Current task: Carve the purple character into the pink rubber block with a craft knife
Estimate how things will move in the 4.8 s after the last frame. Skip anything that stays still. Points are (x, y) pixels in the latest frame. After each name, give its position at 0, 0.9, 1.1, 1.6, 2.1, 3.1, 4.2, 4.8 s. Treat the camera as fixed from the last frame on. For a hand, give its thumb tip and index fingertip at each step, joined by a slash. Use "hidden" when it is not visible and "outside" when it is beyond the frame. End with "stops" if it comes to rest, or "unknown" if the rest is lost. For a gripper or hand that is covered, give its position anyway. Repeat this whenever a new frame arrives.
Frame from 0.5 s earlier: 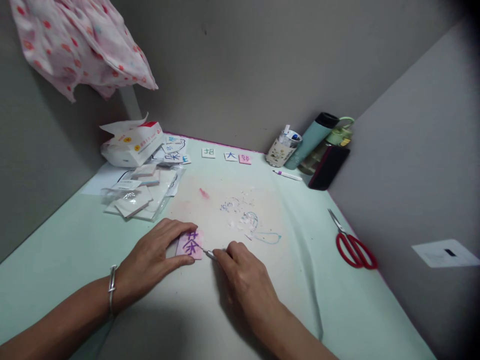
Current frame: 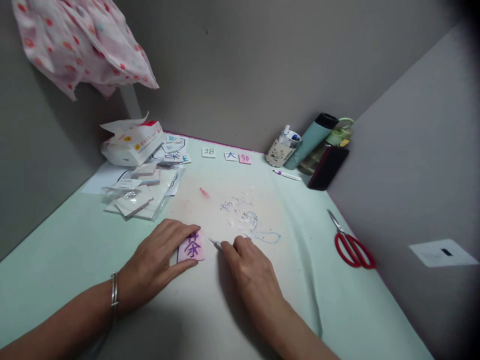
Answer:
silver craft knife: (221, 248) (215, 260) (216, 260) (218, 250) (216, 256) stops
right hand: (239, 260)/(223, 254) (238, 278)/(218, 269) (238, 281)/(219, 271) (237, 261)/(222, 258) (234, 264)/(217, 260) (230, 260)/(217, 260) stops

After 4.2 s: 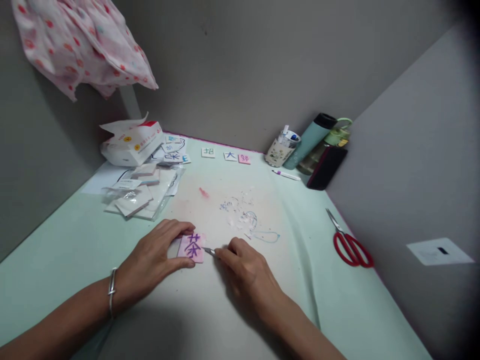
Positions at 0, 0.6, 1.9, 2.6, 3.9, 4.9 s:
silver craft knife: (215, 253) (214, 251) (212, 248) (214, 248) (227, 239) (213, 252)
right hand: (231, 262)/(216, 260) (229, 261)/(215, 257) (227, 261)/(214, 258) (229, 257)/(215, 255) (231, 243)/(221, 244) (229, 264)/(217, 264)

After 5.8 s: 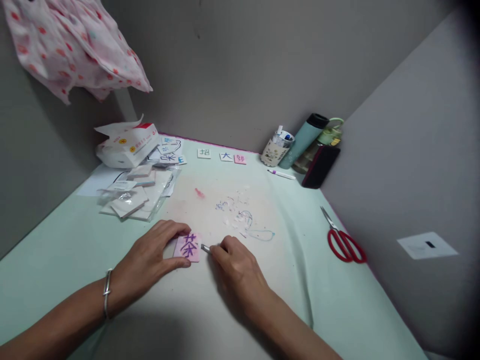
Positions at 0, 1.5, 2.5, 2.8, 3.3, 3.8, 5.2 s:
silver craft knife: (210, 250) (212, 247) (210, 248) (218, 243) (215, 246) (210, 249) (208, 246)
right hand: (226, 261)/(213, 260) (225, 255)/(215, 260) (224, 256)/(213, 260) (224, 246)/(217, 250) (223, 249)/(217, 254) (222, 254)/(210, 252) (223, 255)/(213, 262)

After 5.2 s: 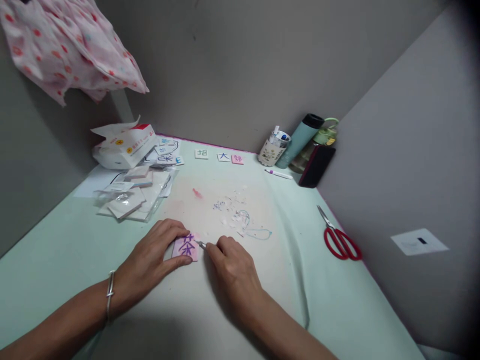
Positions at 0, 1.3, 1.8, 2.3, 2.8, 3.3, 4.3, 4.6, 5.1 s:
pink rubber block with purple character: (186, 248) (196, 262) (198, 264) (195, 261) (193, 260) (191, 260) (193, 268) (195, 271) (195, 274)
silver craft knife: (206, 247) (225, 241) (225, 254) (232, 260) (230, 261) (218, 268) (222, 266) (225, 261) (228, 264)
left hand: (189, 251)/(191, 237) (195, 268)/(199, 248) (198, 265)/(194, 243) (196, 263)/(193, 241) (194, 260)/(190, 235) (195, 257)/(191, 235) (193, 266)/(191, 238) (194, 267)/(194, 239) (192, 259)/(195, 244)
right hand: (222, 255)/(212, 262) (210, 252)/(211, 249) (205, 277)/(214, 269) (212, 264)/(215, 269) (211, 267)/(213, 273) (195, 285)/(207, 295) (202, 279)/(215, 279) (202, 275)/(217, 272) (206, 277)/(213, 264)

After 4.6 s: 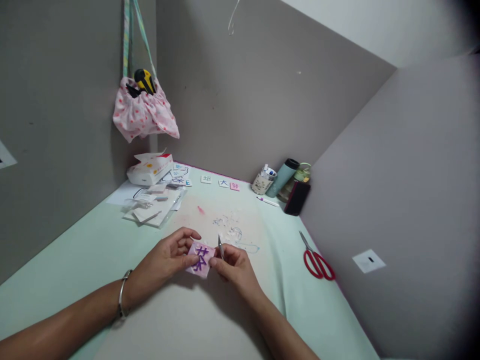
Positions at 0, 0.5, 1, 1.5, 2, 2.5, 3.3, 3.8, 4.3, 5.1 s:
pink rubber block with purple character: (200, 259) (200, 262) (199, 263) (195, 263) (191, 261) (187, 250) stops
silver craft knife: (222, 253) (224, 257) (221, 255) (214, 257) (226, 246) (215, 257) (206, 263) stops
left hand: (201, 254)/(199, 239) (200, 248)/(200, 243) (201, 255)/(201, 249) (201, 255)/(201, 245) (197, 253)/(198, 246) (183, 257)/(193, 237) stops
right hand: (207, 258)/(215, 264) (209, 260)/(212, 259) (209, 258)/(210, 261) (204, 261)/(206, 267) (224, 246)/(218, 256) (219, 262)/(212, 261) (211, 268)/(203, 263) (211, 267)/(202, 264) (209, 264)/(201, 262) (209, 264)/(200, 261)

